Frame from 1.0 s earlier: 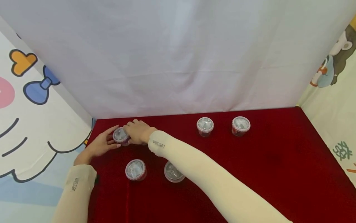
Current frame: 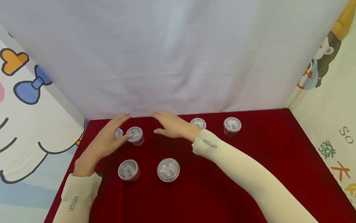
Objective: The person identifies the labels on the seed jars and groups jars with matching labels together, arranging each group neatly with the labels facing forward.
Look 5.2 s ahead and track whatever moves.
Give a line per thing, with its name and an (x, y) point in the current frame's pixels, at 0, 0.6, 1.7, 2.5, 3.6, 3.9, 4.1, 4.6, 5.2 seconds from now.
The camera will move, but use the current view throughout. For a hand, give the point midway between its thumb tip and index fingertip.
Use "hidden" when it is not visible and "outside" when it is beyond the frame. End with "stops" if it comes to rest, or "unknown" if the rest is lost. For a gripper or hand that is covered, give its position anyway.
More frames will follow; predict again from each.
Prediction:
seed jar with yellow label: (199, 125) (199, 125) (199, 125) (199, 125) (199, 129) (199, 129) (201, 129) (200, 135) (199, 143)
left hand: (133, 125) (159, 126) (184, 129) (188, 125) (191, 125) (190, 124) (190, 124) (190, 131) (194, 137)
right hand: (152, 122) (173, 123) (208, 125) (201, 125) (197, 125) (197, 125) (198, 125) (198, 130) (197, 138)

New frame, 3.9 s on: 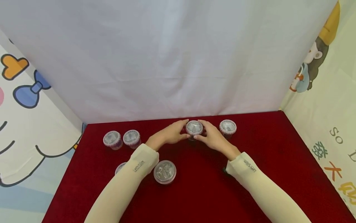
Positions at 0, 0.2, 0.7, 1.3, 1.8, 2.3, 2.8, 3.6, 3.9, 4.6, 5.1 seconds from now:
seed jar with yellow label: (194, 130) (195, 130) (194, 135) (192, 143) (190, 147) (190, 149) stops
left hand: (186, 127) (186, 126) (186, 133) (189, 139) (188, 142) stops
right hand: (193, 128) (194, 127) (194, 131) (193, 139) (193, 142) stops

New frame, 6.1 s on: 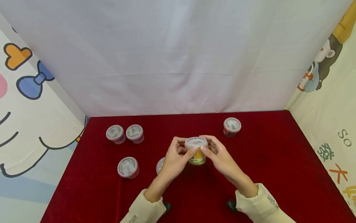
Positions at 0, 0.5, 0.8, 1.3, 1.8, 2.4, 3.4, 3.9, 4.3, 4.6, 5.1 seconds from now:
seed jar with yellow label: (196, 151) (198, 152) (197, 152) (198, 152) (198, 153) (196, 158) (192, 163) (192, 167) stops
left hand: (190, 142) (189, 142) (190, 143) (192, 142) (192, 144) (191, 149) (187, 161) (186, 165) (186, 166) (186, 166) (197, 158)
right hand: (197, 140) (198, 140) (198, 141) (198, 140) (197, 142) (195, 147) (191, 158) (190, 162) (190, 164) (190, 164) (197, 157)

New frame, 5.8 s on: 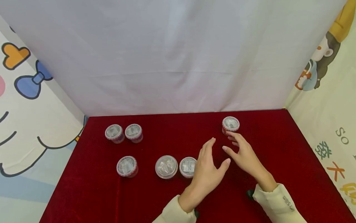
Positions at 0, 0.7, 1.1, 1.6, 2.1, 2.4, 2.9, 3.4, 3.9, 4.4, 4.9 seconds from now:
seed jar with red label: (230, 126) (230, 126) (230, 126) (230, 126) (230, 126) (231, 127) (236, 128) (234, 131) (232, 137) (229, 143) (223, 143)
left hand: (217, 146) (219, 137) (217, 135) (220, 130) (223, 127) (225, 128) (229, 130) (225, 131) (220, 133) (221, 136) (214, 135)
right hand: (220, 138) (232, 129) (232, 127) (232, 125) (229, 123) (230, 124) (234, 125) (232, 127) (230, 132) (228, 136) (222, 135)

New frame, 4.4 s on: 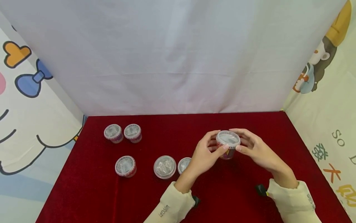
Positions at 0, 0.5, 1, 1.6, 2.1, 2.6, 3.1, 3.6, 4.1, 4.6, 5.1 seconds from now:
seed jar with red label: (228, 144) (221, 144) (218, 146) (215, 149) (215, 150) (212, 148) (215, 150) (218, 154) (216, 153) (215, 154) (212, 154)
left hand: (220, 137) (213, 136) (210, 138) (208, 140) (207, 139) (206, 140) (207, 139) (209, 143) (208, 142) (207, 143) (206, 144)
right hand: (227, 137) (220, 136) (217, 138) (214, 139) (214, 139) (211, 139) (213, 139) (215, 141) (215, 141) (212, 142) (210, 143)

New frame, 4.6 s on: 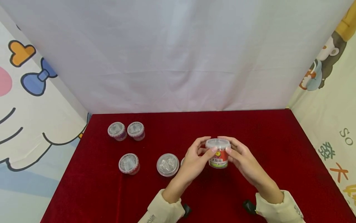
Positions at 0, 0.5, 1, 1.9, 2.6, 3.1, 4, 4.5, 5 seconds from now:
seed jar with red label: (218, 153) (215, 153) (216, 154) (214, 155) (197, 155) (174, 154) (141, 157) (119, 158) (107, 157)
left hand: (211, 142) (209, 142) (209, 142) (207, 142) (191, 144) (169, 144) (138, 147) (117, 149) (107, 151)
right hand: (215, 141) (214, 141) (214, 141) (214, 143) (197, 145) (175, 144) (143, 147) (122, 150) (110, 152)

